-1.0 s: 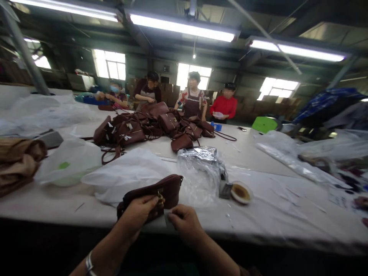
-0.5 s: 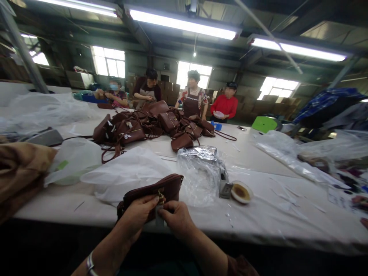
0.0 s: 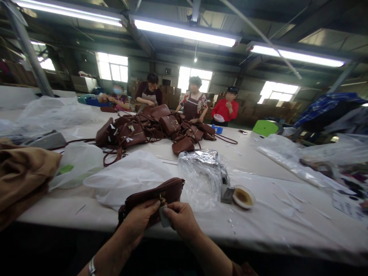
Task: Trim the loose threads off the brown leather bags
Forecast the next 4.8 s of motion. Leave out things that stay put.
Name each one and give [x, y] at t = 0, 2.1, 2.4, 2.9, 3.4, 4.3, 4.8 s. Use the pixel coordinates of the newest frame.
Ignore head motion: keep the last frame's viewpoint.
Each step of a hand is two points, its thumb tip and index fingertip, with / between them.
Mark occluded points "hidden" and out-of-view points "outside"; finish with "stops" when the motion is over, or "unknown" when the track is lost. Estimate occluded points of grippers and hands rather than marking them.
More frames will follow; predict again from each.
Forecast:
brown leather bag: [152, 199] hidden [151, 203] [148, 207] [152, 202] [152, 199] [152, 197]
small white wrapping paper: [164, 216] hidden [161, 206] [159, 209] [160, 207] [161, 205] [160, 198]

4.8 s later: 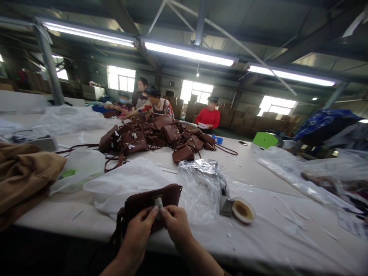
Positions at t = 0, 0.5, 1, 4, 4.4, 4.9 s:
right hand: [161, 209]/[158, 217] [160, 202]/[157, 210] [171, 198]/[167, 199] unknown

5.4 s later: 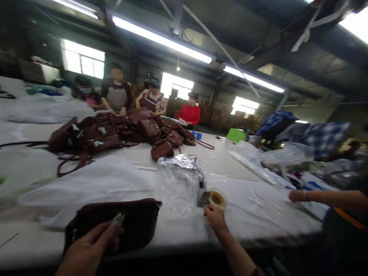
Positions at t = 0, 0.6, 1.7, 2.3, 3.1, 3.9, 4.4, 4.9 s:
right hand: [203, 206]/[203, 211] [112, 233]/[110, 240] [117, 226]/[110, 214] [115, 224]/[112, 215] [119, 222]/[111, 218] [118, 224]/[121, 221] [121, 224]/[118, 229] [111, 227]/[114, 233]

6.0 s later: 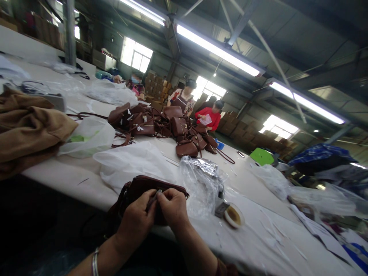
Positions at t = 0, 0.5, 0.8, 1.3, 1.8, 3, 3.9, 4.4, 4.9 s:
brown leather bag: [153, 192] [153, 191] [154, 193] [154, 195] [154, 200] [152, 202] stops
small white wrapping paper: [158, 194] [158, 195] [158, 196] [158, 201] [156, 210] [154, 218] [152, 221] [153, 221] [153, 224]
left hand: [156, 200]/[157, 192] [157, 201]/[158, 192] [159, 198]/[159, 195] [160, 200]/[158, 197] [160, 209]/[155, 207] [153, 219]/[156, 209] [152, 210]/[153, 213] [151, 210]/[152, 219] [154, 211]/[156, 213]
right hand: [160, 193]/[160, 202] [161, 193]/[160, 200] [164, 198]/[160, 200] [165, 203]/[161, 205] [159, 206]/[155, 209] [158, 208]/[155, 202] [156, 210]/[153, 202] [157, 209]/[154, 201] [155, 213]/[154, 201]

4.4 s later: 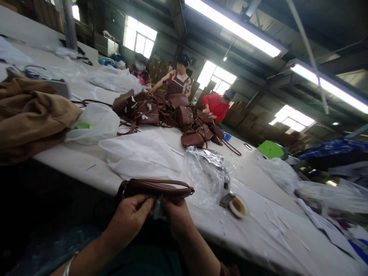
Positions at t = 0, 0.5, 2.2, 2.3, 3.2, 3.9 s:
small white wrapping paper: [158, 209] [158, 212] hidden hidden [166, 194] [167, 193]
right hand: [161, 198]/[159, 189] [160, 201]/[159, 189] [159, 198]/[155, 194] [163, 207]/[155, 198] [171, 193]/[164, 196] [170, 192]/[167, 198]

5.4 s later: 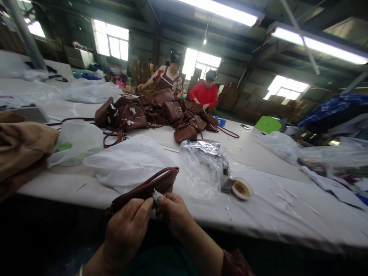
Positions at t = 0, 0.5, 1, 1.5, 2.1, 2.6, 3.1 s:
left hand: [149, 207]/[153, 200] [150, 207]/[152, 205] [149, 205]/[149, 208] [150, 210]/[151, 212] [146, 214]/[150, 210] [147, 215]/[151, 210] [148, 212]/[149, 211]

